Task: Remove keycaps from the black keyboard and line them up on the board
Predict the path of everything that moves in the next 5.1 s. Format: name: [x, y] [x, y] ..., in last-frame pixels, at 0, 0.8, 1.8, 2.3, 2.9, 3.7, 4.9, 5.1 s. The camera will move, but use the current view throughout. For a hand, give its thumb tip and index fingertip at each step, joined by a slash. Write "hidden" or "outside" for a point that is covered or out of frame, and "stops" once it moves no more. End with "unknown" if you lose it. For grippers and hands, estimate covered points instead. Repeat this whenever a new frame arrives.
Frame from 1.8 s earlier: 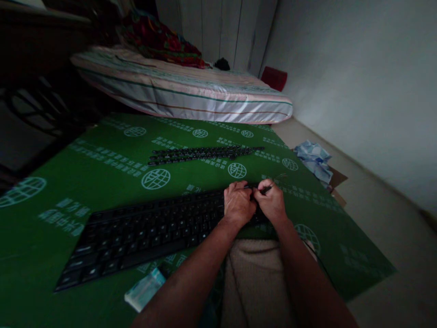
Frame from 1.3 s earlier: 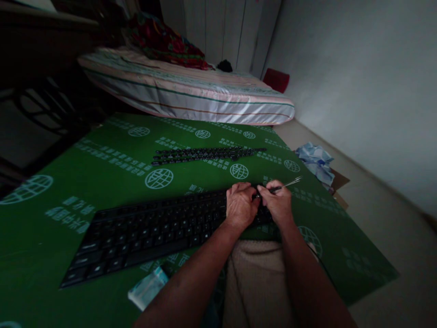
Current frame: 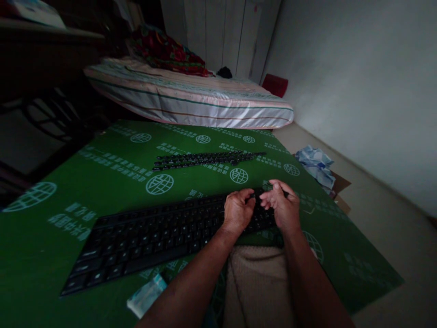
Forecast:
black-handled wire keycap puller: [283, 194] [271, 199] [267, 197] [270, 179] [261, 163] [259, 159] stops
black keycap: [248, 199] [253, 193] [251, 194] [259, 178] [256, 163] [253, 158] stops
right hand: [275, 185]/[270, 183] [258, 197]/[262, 198] [255, 198]/[257, 195] [260, 181]/[263, 178] [256, 165]/[257, 163] [253, 161]/[255, 159] stops

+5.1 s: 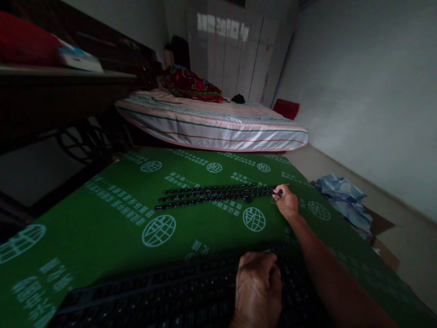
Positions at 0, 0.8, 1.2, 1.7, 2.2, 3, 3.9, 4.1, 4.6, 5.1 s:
black-handled wire keycap puller: [280, 193] [328, 219] [322, 256] [303, 257] [303, 259] [308, 260] [317, 264] [317, 266] [316, 267] [330, 258]
left hand: [269, 271]/[281, 265] [273, 264]/[279, 254] [275, 263]/[281, 254] [275, 264]/[280, 255] [276, 265]/[282, 257] [288, 274]/[289, 269] [287, 269]/[291, 265] [285, 267]/[291, 273] [283, 268]/[291, 271] [284, 262]/[285, 251]
right hand: [275, 195]/[276, 192] [311, 209]/[302, 214] [302, 252]/[309, 265] [293, 259]/[296, 268] [289, 260]/[295, 264] [297, 262]/[300, 263] [295, 258]/[306, 267] [293, 258]/[304, 269] [292, 258]/[303, 268] [318, 247]/[305, 231]

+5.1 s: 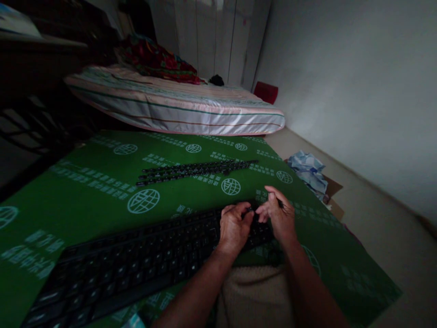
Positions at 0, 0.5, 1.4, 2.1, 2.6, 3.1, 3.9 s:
black-handled wire keycap puller: [279, 202] [268, 212] [262, 203] [257, 197] stops
black keycap: [245, 213] [249, 208] [250, 200] [249, 193] stops
left hand: [249, 213]/[251, 206] [247, 214]/[250, 206] [248, 205]/[246, 198] [247, 203]/[244, 195] stops
right hand: [271, 196]/[265, 189] [256, 210]/[253, 207] [250, 204]/[253, 200] [247, 200]/[249, 196] stops

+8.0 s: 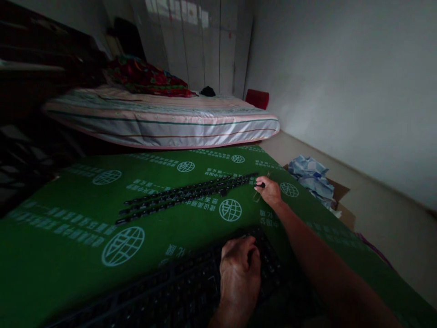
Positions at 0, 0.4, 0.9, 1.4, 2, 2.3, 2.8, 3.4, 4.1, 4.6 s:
black-handled wire keycap puller: [263, 186] [261, 184] [261, 184] [258, 181] [259, 181] [261, 181] [290, 203] [297, 243] [286, 239] [283, 237]
right hand: [256, 188]/[255, 182] [254, 187]/[254, 181] [255, 186]/[253, 180] [254, 184]/[251, 178] [254, 184]/[251, 178] [254, 181]/[254, 178] [279, 197]/[270, 195] [278, 246]/[285, 247] [269, 242]/[279, 254] [270, 241]/[279, 252]

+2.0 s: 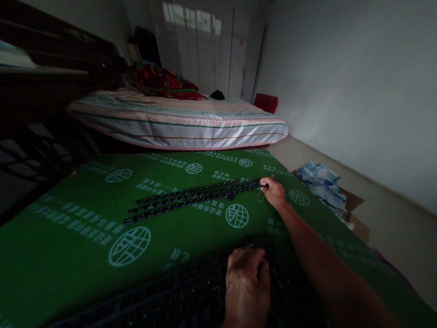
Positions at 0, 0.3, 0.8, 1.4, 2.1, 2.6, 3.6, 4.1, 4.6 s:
black-handled wire keycap puller: [267, 186] [270, 186] [302, 212] [311, 257] [298, 251] [294, 249] [291, 250] [295, 250] [300, 250]
left hand: [259, 264]/[267, 257] [259, 263]/[267, 255] [256, 258]/[263, 247] [260, 258]/[267, 247] [263, 256]/[268, 247] [263, 258]/[268, 247] [277, 271]/[280, 263] [284, 271]/[286, 251] [283, 273]/[291, 259]
right hand: [262, 188]/[259, 182] [263, 186]/[262, 182] [290, 205]/[280, 202] [290, 259]/[297, 261] [279, 253]/[290, 267] [280, 252]/[289, 265] [282, 249]/[279, 246] [286, 248]/[281, 237] [290, 247]/[285, 240]

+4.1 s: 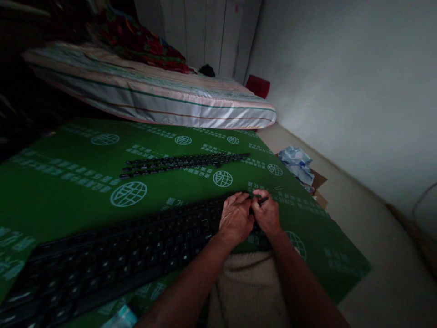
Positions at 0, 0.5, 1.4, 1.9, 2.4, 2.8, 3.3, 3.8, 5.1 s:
black-handled wire keycap puller: [262, 200] [265, 200] [271, 200] [271, 203] [264, 205] [262, 207] [259, 208] [259, 207] [253, 164]
black keycap: hidden hidden [249, 209] [244, 205] [244, 203] [243, 198] [243, 199] [244, 199] [249, 163]
left hand: [252, 213]/[255, 201] [251, 214]/[258, 206] [250, 215]/[256, 213] [249, 209]/[248, 194] [247, 208]/[249, 197] [245, 204]/[243, 194] [244, 204]/[243, 195] [240, 201]/[243, 195] [238, 203]/[241, 196]
right hand: [255, 199]/[253, 193] [258, 198]/[256, 194] [256, 196]/[257, 204] [260, 197]/[259, 194] [251, 205]/[252, 204] [251, 207]/[249, 201] [249, 208]/[246, 200] [248, 207]/[247, 202] [249, 165]/[250, 163]

